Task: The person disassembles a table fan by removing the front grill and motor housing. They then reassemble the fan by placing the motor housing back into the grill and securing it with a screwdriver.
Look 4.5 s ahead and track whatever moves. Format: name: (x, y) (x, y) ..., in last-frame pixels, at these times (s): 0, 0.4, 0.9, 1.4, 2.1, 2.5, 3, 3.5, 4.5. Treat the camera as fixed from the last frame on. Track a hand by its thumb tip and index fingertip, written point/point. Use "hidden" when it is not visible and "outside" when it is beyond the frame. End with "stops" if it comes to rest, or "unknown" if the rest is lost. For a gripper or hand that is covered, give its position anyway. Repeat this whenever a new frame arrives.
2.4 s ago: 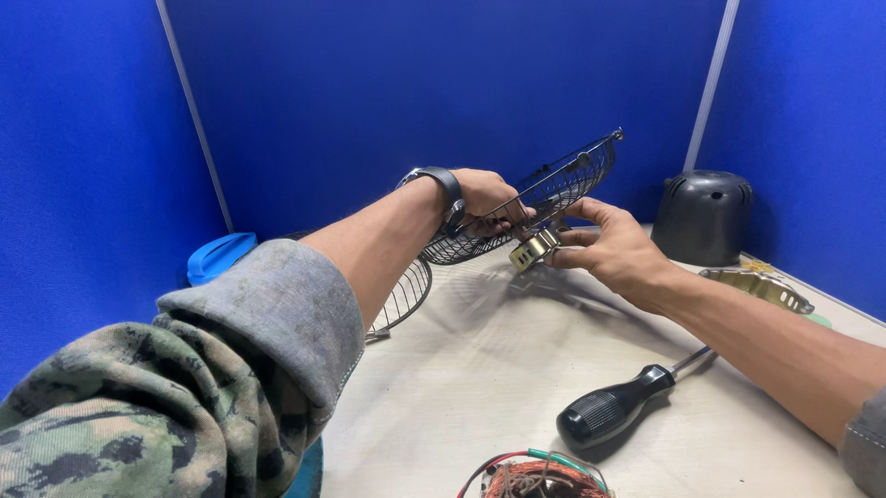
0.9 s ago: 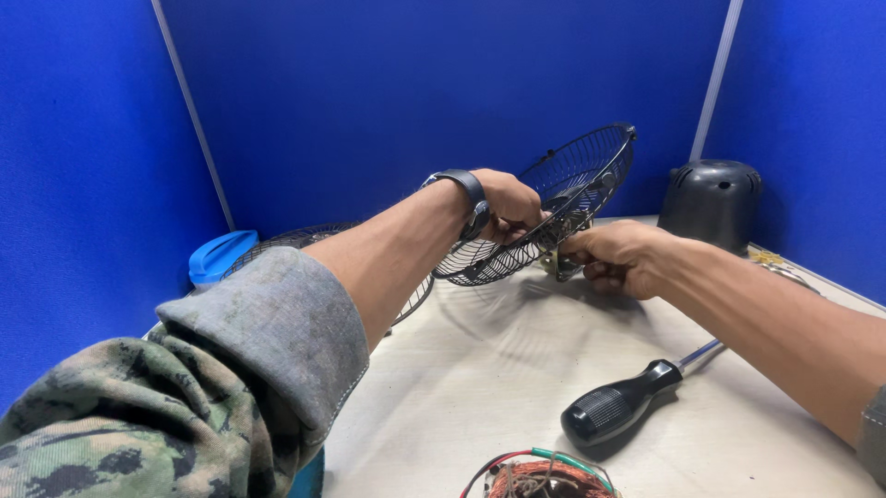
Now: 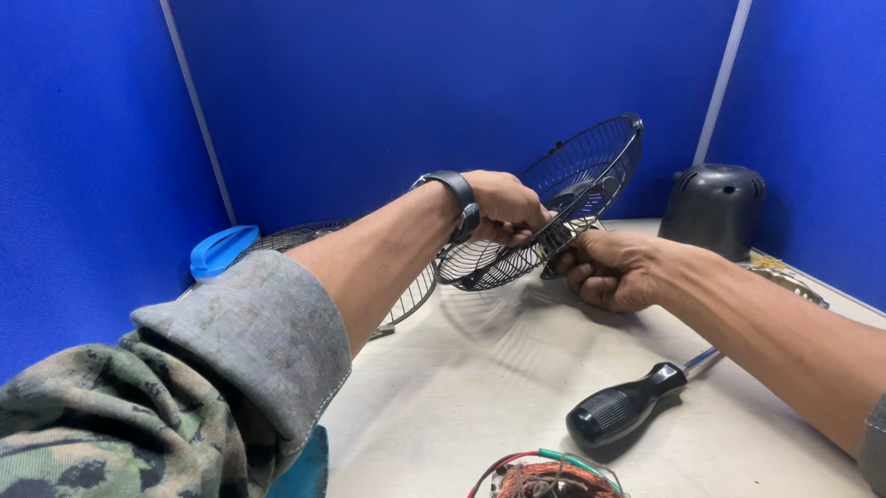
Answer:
black wire fan grill with open ring hub: (558, 221) (561, 221) (559, 223) (560, 223) (549, 217) (555, 224) (554, 232) (542, 263) (539, 285)
shiny brass-coloured motor housing cover: (566, 248) (573, 239) (571, 235) (570, 237) (565, 240) (571, 239) (612, 246) (697, 280) (654, 250)
left hand: (555, 216)/(547, 228) (558, 223)/(542, 238) (557, 223)/(545, 233) (545, 221)/(535, 235) (557, 217)/(532, 238) (554, 227)/(517, 245) (553, 233)/(522, 241) (547, 258)/(526, 252) (603, 226)/(593, 236)
right hand: (555, 230)/(573, 255) (554, 230)/(554, 247) (550, 230)/(549, 245) (549, 236)/(545, 250) (559, 233)/(546, 259) (553, 235)/(546, 254) (597, 237)/(601, 262) (713, 272)/(698, 296) (654, 254)/(645, 282)

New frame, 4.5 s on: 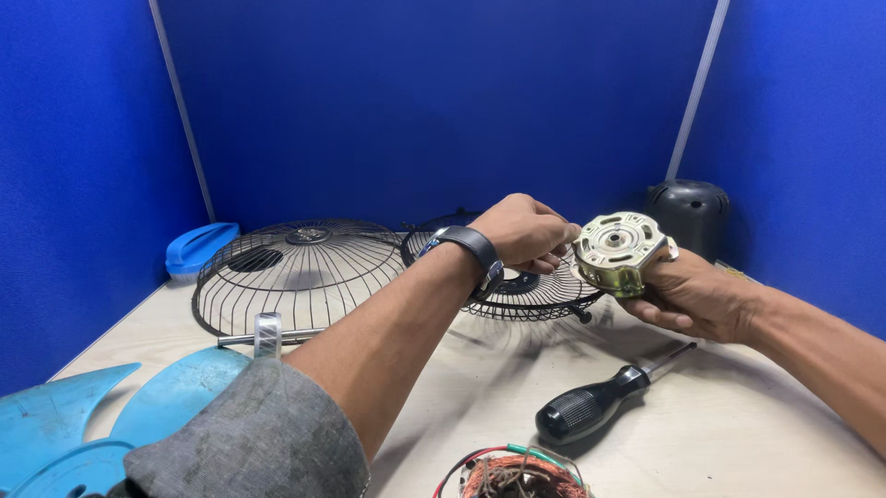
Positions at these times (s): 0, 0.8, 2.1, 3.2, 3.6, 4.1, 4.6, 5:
shiny brass-coloured motor housing cover: (620, 252) (625, 240) (621, 224) (631, 226) (624, 227) (635, 228) (626, 230) (614, 231)
left hand: (574, 228)/(564, 237) (607, 253)/(601, 247) (587, 223)/(595, 233) (591, 224)/(600, 228) (582, 229)/(580, 214) (587, 223)/(591, 219) (573, 229)/(579, 209) (609, 250)/(586, 236)
right hand: (620, 255)/(611, 281) (627, 255)/(618, 272) (630, 238)/(609, 258) (630, 245)/(611, 251) (620, 240)/(612, 256) (632, 239)/(613, 252) (624, 244)/(619, 264) (600, 236)/(609, 259)

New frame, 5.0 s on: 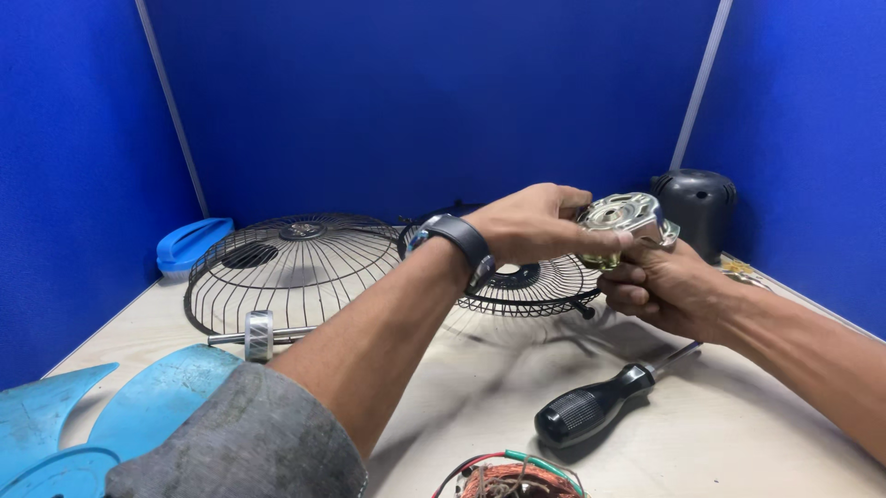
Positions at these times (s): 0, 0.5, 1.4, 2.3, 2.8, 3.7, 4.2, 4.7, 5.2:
shiny brass-coloured motor housing cover: (623, 227) (612, 229) (601, 188) (590, 206) (589, 206) (589, 217) (588, 211) (591, 220) (591, 221)
left hand: (618, 247)/(594, 232) (607, 283)/(587, 210) (590, 246)/(593, 182) (570, 263)/(597, 208) (568, 257)/(597, 197) (569, 271)/(594, 215) (568, 262)/(590, 204) (569, 272)/(593, 213) (570, 274)/(594, 217)
right hand: (609, 232)/(618, 256) (608, 252)/(608, 273) (605, 222)/(598, 231) (583, 245)/(599, 248) (585, 242)/(595, 241) (584, 247)/(589, 256) (587, 248)/(596, 246) (596, 253)/(598, 247) (579, 252)/(587, 266)

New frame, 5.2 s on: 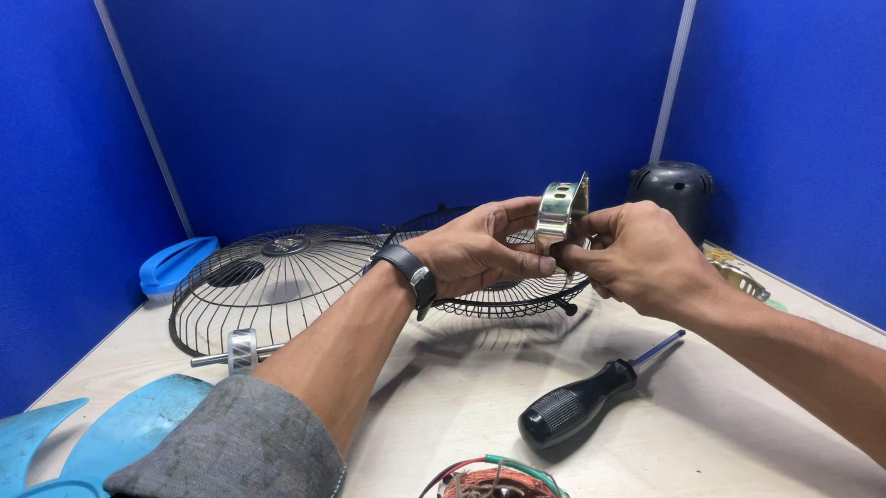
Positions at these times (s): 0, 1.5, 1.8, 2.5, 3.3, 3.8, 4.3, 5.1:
black wire fan grill with open ring hub: (496, 286) (496, 286) (496, 286) (496, 286) (496, 286) (484, 270) (489, 270) (499, 226)
shiny brass-coloured motor housing cover: (562, 216) (562, 211) (561, 219) (533, 213) (550, 209) (625, 229) (662, 272) (549, 280)
left hand: (543, 270)/(566, 211) (544, 265)/(558, 202) (539, 269)/(558, 207) (518, 249)/(510, 186) (548, 219)/(538, 186) (487, 272)/(493, 263) (486, 267)/(479, 261) (501, 229)/(480, 243)
right hand: (552, 247)/(562, 260) (553, 243)/(559, 249) (553, 251)/(560, 257) (594, 204)/(565, 227) (555, 220)/(575, 221) (644, 239)/(655, 238) (719, 311)/(656, 248) (560, 302)/(560, 250)

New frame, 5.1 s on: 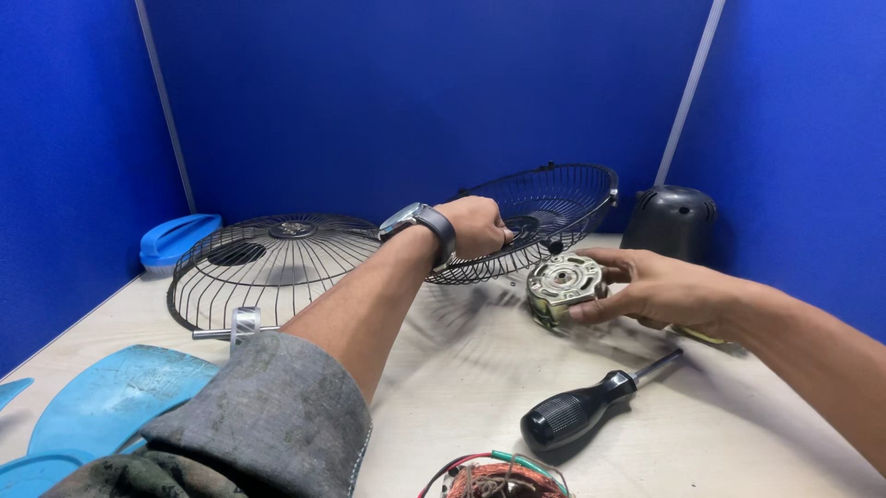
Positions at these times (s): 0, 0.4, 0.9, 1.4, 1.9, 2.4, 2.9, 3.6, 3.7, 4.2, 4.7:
black wire fan grill with open ring hub: (519, 232) (515, 222) (514, 256) (512, 259) (507, 280) (512, 285) (526, 292) (535, 301) (527, 298) stops
shiny brass-coloured motor housing cover: (566, 289) (509, 292) (501, 298) (500, 307) (522, 323) stops
left hand: (511, 237)/(488, 249) (519, 226)/(498, 236) (516, 259)/(505, 262) (512, 262)/(502, 265) (518, 288)/(497, 285) (526, 292)/(509, 282) (519, 258)/(513, 249) (437, 237)/(447, 227) (435, 228)/(447, 221) (439, 230)/(449, 218) (455, 225)/(449, 211)
right hand: (568, 313)/(569, 263) (518, 331)/(539, 276) (527, 343)/(591, 337) (541, 310)/(557, 295) (602, 330)/(612, 329) (674, 226)/(650, 267) (640, 282)/(635, 290) (660, 293)/(646, 289) (654, 292)/(646, 295) (620, 241)/(596, 239) (569, 245)/(561, 257)

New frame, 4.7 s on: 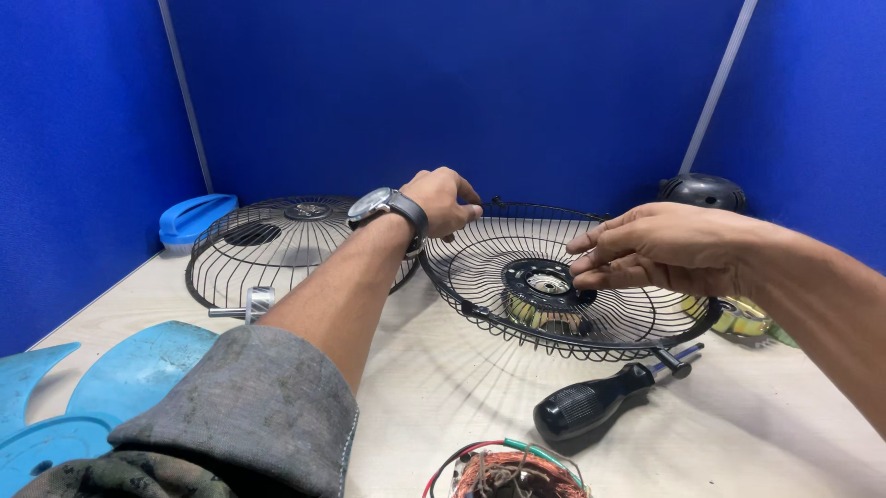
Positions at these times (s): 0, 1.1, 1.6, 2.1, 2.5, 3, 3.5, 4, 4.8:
left hand: (476, 215)/(469, 200) (451, 240)/(457, 221) (447, 240)/(456, 220) (443, 248)/(434, 240) (442, 251)/(432, 241) (449, 245)/(445, 228) (452, 247)/(452, 220) (455, 245)/(454, 218) (463, 241)/(463, 204)
right hand: (594, 238)/(584, 250) (609, 252)/(597, 253) (644, 245)/(632, 236) (625, 254)/(618, 249) (621, 254)/(610, 247) (630, 253)/(622, 249) (634, 261)/(627, 259) (634, 264)/(624, 262) (642, 278)/(637, 275)

